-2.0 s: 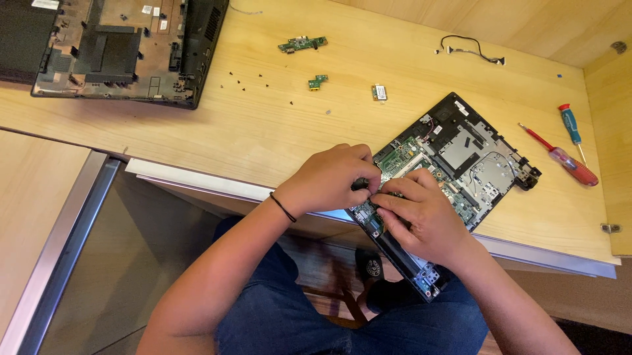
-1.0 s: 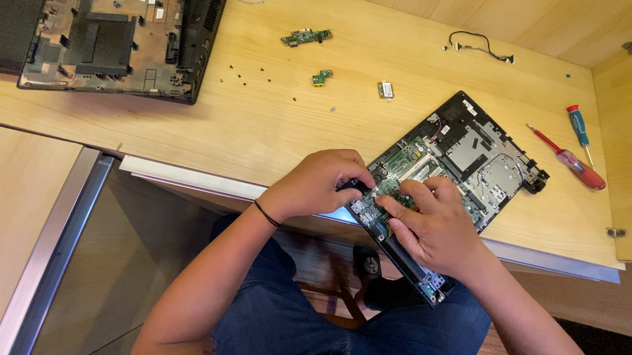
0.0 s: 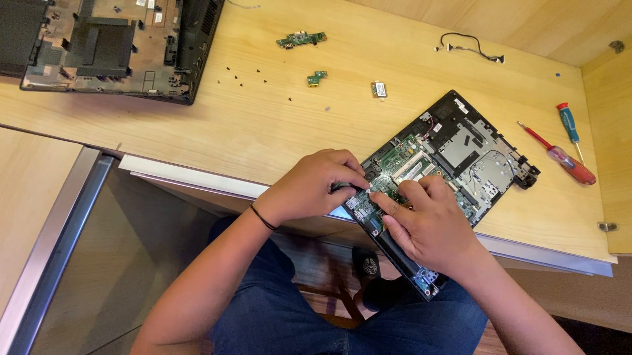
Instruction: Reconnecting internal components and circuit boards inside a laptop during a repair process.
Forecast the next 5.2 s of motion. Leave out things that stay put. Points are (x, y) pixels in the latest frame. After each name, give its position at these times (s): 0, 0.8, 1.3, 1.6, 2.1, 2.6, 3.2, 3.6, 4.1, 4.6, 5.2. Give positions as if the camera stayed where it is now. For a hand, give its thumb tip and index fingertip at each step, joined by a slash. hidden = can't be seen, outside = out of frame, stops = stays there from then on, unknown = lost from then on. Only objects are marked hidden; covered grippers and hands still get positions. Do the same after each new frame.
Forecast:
open laptop chassis with motherboard: (439, 185) (438, 186) (434, 187) (430, 185) (435, 186) (446, 185) (454, 189) (452, 185) (456, 186) stops
left hand: (353, 193)/(365, 188) (358, 202)/(366, 181) (356, 218)/(354, 174) (354, 218)/(352, 173) (356, 213)/(357, 172) (358, 187)/(362, 163) (371, 200)/(377, 189) (369, 213)/(384, 189) (367, 203)/(391, 183) (371, 180)/(370, 191) (362, 151)/(359, 162)
right hand: (385, 218)/(373, 195) (390, 193)/(384, 186) (374, 192)/(370, 183) (371, 193)/(369, 186) (378, 187)/(372, 180) (385, 190)/(378, 179) (437, 176)/(429, 171) (513, 185)/(514, 175) (515, 185)/(516, 173) (512, 186)/(512, 176) (512, 186)/(512, 177)

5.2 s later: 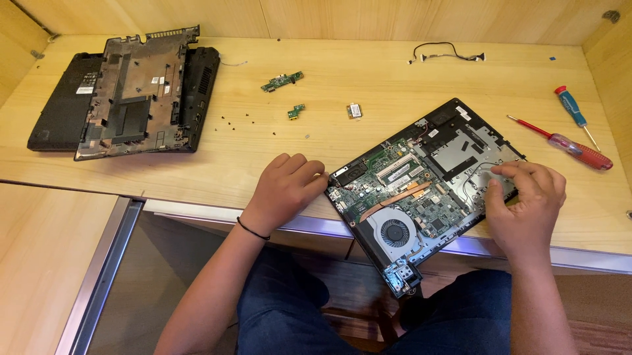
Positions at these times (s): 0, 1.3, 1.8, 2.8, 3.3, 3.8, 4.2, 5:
left hand: (321, 169)/(320, 178) (340, 176)/(345, 176) (351, 181)/(352, 175) (341, 189)/(356, 177) (340, 191)/(348, 169) (338, 191)/(350, 157) (336, 189)/(354, 175) (352, 188)/(356, 173)
right hand: (496, 182)/(494, 172) (494, 182)/(492, 173) (495, 183)/(493, 173) (496, 183)/(493, 174) (499, 181)/(497, 172) (513, 182)/(510, 172) (521, 184)/(517, 171) (515, 181)/(521, 162)

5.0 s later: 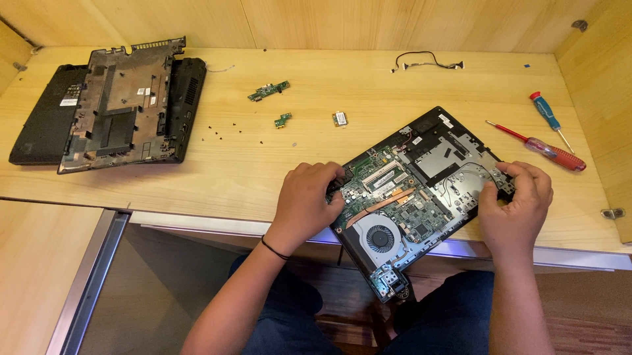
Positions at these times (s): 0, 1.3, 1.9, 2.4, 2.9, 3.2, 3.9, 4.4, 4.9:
open laptop chassis with motherboard: (417, 194) (403, 201) (403, 200) (405, 200) (405, 200) (407, 199) (411, 204) stops
black wired coin-cell battery: hidden hidden (306, 195) (309, 195) (313, 203) (319, 212) (319, 211) (333, 217) (329, 221)
left hand: (337, 195)/(341, 180) (302, 181)/(314, 176) (309, 204)/(316, 190) (306, 202)/(313, 192) (321, 214)/(323, 200) (320, 219)/(325, 205) (341, 216)/(344, 205) (327, 224)/(330, 219) (324, 232)/(320, 221)
right hand: (493, 185)/(498, 166) (501, 186)/(501, 171) (502, 185)/(500, 173) (502, 186)/(499, 174) (502, 186)/(498, 174) (501, 184)/(498, 173) (388, 215)/(378, 213) (341, 218)/(339, 210) (338, 212)/(344, 210)

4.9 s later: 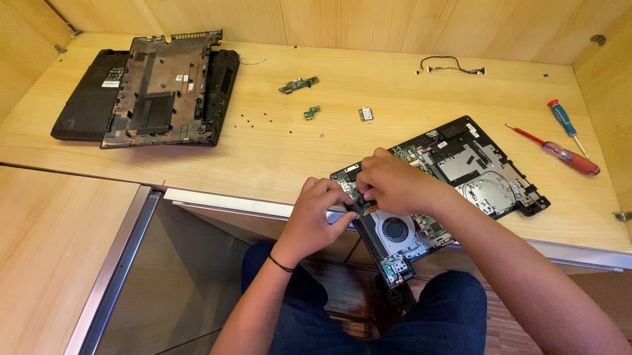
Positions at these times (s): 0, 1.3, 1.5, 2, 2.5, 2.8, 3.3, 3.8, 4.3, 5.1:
open laptop chassis with motherboard: (434, 194) (432, 193) (434, 193) (436, 191) (438, 189) (443, 190) (447, 189) (447, 188) (445, 193) (448, 199)
black wired coin-cell battery: (357, 206) (355, 206) (356, 206) (359, 205) (357, 204) (354, 199) (366, 201) (335, 158) stops
left hand: (353, 215)/(352, 204) (354, 213)/(350, 205) (354, 213)/(352, 204) (355, 211)/(363, 204) (363, 212)/(370, 196) (368, 207)/(370, 188) (357, 198)/(373, 192) (351, 195)/(367, 168) (365, 208)/(375, 203) (354, 197)/(359, 193)
right hand: (365, 199)/(371, 198) (372, 202)/(370, 200) (373, 199)/(369, 198) (395, 178)/(381, 175) (463, 184)/(450, 184) (469, 186)/(456, 185) (474, 184)/(463, 184) (476, 183)/(466, 183) (469, 184)/(459, 185) (445, 224)/(437, 212)

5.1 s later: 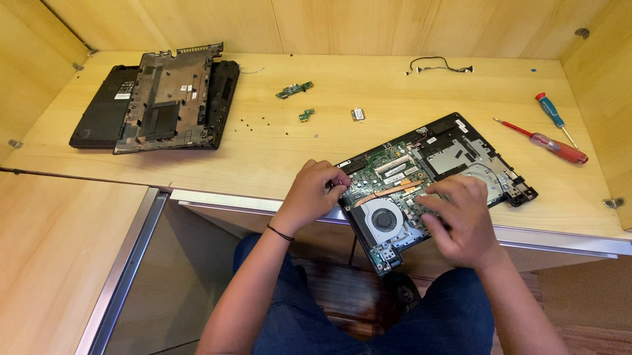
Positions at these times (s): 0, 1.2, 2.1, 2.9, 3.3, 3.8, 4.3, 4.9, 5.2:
open laptop chassis with motherboard: (427, 187) (404, 169) (404, 169) (404, 169) (404, 169) (404, 169) (405, 173) stops
long green circuit board: (294, 90) (297, 91) (359, 116) (362, 122) (379, 149) (391, 176) (396, 191) (505, 191) (493, 182)
left hand: (342, 190)/(346, 186) (280, 100)/(286, 87) (343, 115)/(353, 102) (353, 124)/(360, 102) (366, 146)/(375, 131) (379, 167)/(388, 153) (373, 156)/(381, 146) (367, 154)/(376, 147) (367, 153)/(376, 148)
right hand: (425, 211)/(418, 201) (368, 276)/(362, 270) (357, 284)/(353, 282) (356, 285)/(351, 280) (361, 283)/(357, 280) (397, 190)/(401, 175) (404, 208)/(406, 199) (519, 211)/(531, 208) (508, 197)/(519, 192)

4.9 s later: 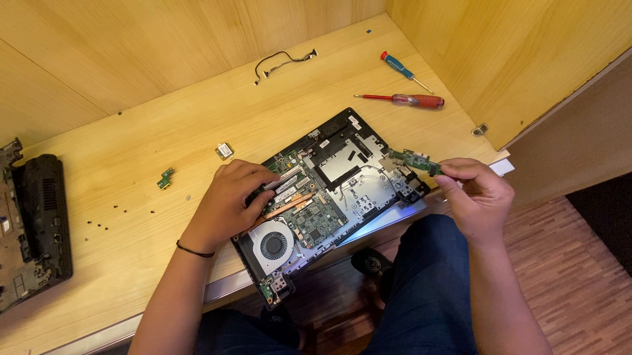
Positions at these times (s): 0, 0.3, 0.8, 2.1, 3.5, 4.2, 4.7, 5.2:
open laptop chassis with motherboard: (318, 200) (320, 198) (322, 200) (317, 197) (317, 197) (317, 194) (291, 185) (293, 185)
long green circuit board: (416, 162) (403, 160) (410, 156) (430, 147) (401, 165) (391, 171) (370, 198) (373, 197)
small green circuit board: (166, 178) (166, 178) (166, 178) (179, 167) (168, 173) stops
left hand: (272, 191)/(278, 180) (272, 191)/(279, 180) (244, 181)/(252, 171) (180, 181)/(179, 173) (165, 187)/(164, 180) (323, 189)/(329, 171) (371, 218)/(366, 180) (384, 221)/(369, 180)
right hand: (436, 175)/(444, 169) (422, 168)/(428, 160) (433, 166)/(438, 159) (450, 153)/(463, 147) (433, 178)/(418, 175) (400, 208)/(420, 175) (390, 217)/(393, 191) (399, 210)/(396, 195)

